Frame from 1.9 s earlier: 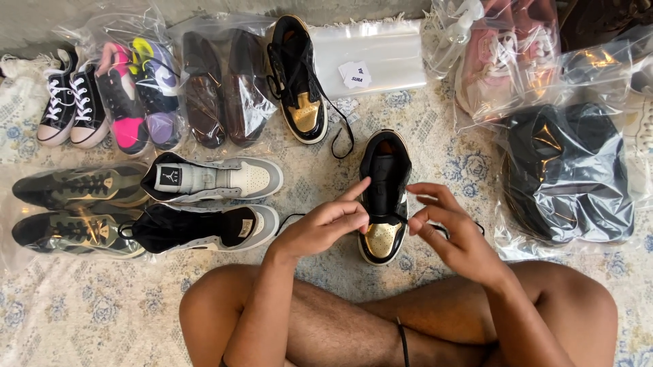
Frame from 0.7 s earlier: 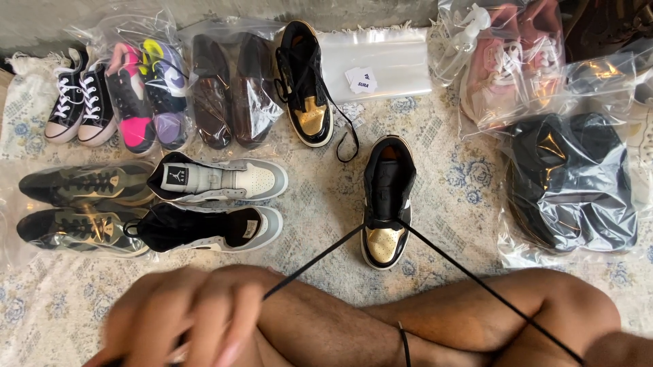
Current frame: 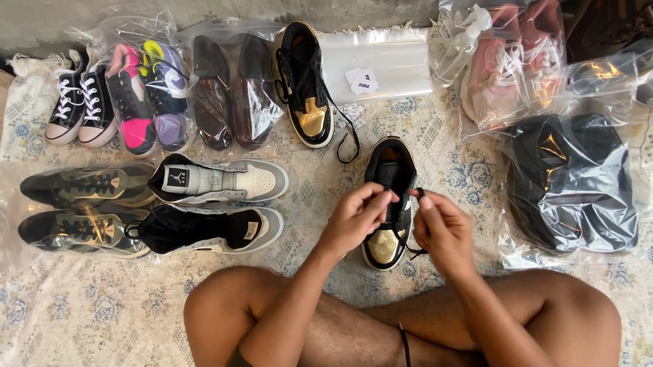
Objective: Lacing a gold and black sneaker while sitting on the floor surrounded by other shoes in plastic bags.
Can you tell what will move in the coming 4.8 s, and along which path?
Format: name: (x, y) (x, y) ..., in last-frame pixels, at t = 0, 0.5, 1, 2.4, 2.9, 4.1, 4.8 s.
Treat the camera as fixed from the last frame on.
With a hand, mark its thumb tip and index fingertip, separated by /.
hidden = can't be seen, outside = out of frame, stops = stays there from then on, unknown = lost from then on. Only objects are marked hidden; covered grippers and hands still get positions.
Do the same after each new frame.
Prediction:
left hand: (385, 196)/(394, 199) (387, 195)/(395, 203) (391, 196)/(393, 197) (373, 231)/(367, 234) (378, 229)/(379, 230) (367, 222)/(373, 224) (371, 221)/(374, 218)
right hand: (429, 201)/(415, 191) (413, 203)/(400, 194) (404, 207)/(398, 207) (393, 237)/(395, 237) (400, 228)/(399, 232) (405, 222)/(400, 230) (405, 224)/(405, 220)

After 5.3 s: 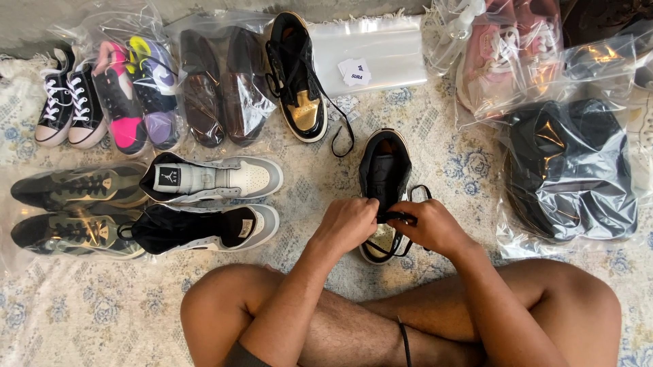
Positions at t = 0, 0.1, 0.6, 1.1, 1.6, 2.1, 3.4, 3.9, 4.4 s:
black shoelace: (390, 217) (389, 217) (390, 218) (388, 218) (384, 218) (383, 217) (424, 186) stops
left hand: (368, 217)/(366, 217) (368, 218)/(366, 215) (372, 220)/(369, 212) (370, 218)/(364, 220) (372, 219)/(367, 218) (377, 229)/(374, 213) (379, 214)/(379, 209) (373, 212)/(373, 214) (366, 214)/(366, 212)
right hand: (395, 224)/(389, 214) (394, 223)/(391, 213) (396, 223)/(392, 217) (397, 227)/(398, 221) (383, 224)/(397, 228) (392, 224)/(396, 233) (391, 221)/(401, 222) stops

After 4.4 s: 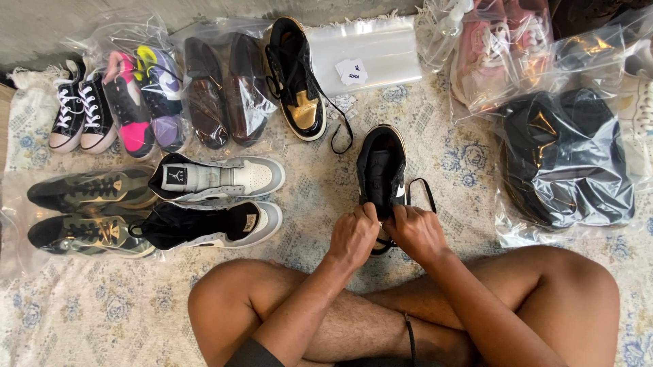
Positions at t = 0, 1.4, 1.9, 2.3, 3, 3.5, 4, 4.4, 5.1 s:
black shoelace: (421, 183) (424, 183) (421, 183) (395, 213) (389, 214) stops
left hand: (364, 212)/(364, 210) (392, 228)/(362, 192) (392, 228)/(361, 192) (388, 232)/(360, 192) (372, 208)/(370, 207) (370, 209)/(370, 210) (363, 210)/(361, 210) (365, 207)/(368, 207) (369, 216)/(366, 192)
right hand: (388, 218)/(399, 221) (392, 217)/(402, 219) (391, 216)/(399, 215) (399, 218)/(400, 213) (393, 219)/(392, 212) (391, 219)/(391, 210) (390, 217)/(395, 213) (386, 209)/(388, 202) (396, 207)/(399, 210)

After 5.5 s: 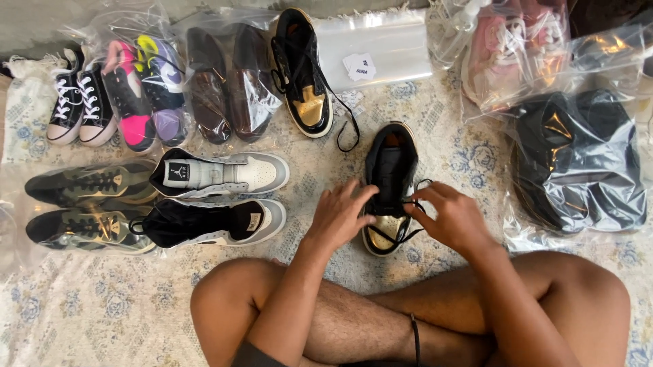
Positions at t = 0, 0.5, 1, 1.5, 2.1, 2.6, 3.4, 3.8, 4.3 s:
black shoelace: (389, 210) (389, 212) (390, 213) (394, 222) (414, 280) (423, 313) (441, 258) (465, 214) (481, 220)
left hand: (371, 217)/(374, 186) (348, 271)/(338, 270) (288, 272)/(290, 277) (171, 265)/(200, 280) (398, 134)/(429, 117) (446, 137)/(405, 41) (500, 116)/(502, 84) (530, 92)/(539, 53) (385, 174)/(432, 179)
right hand: (412, 208)/(417, 202) (513, 265)/(510, 275) (448, 215)/(458, 230) (493, 228)/(479, 203) (499, 144)/(495, 146) (498, 121)/(478, 123) (508, 96)/(508, 87) (532, 83)/(530, 76) (581, 48)/(550, 48)

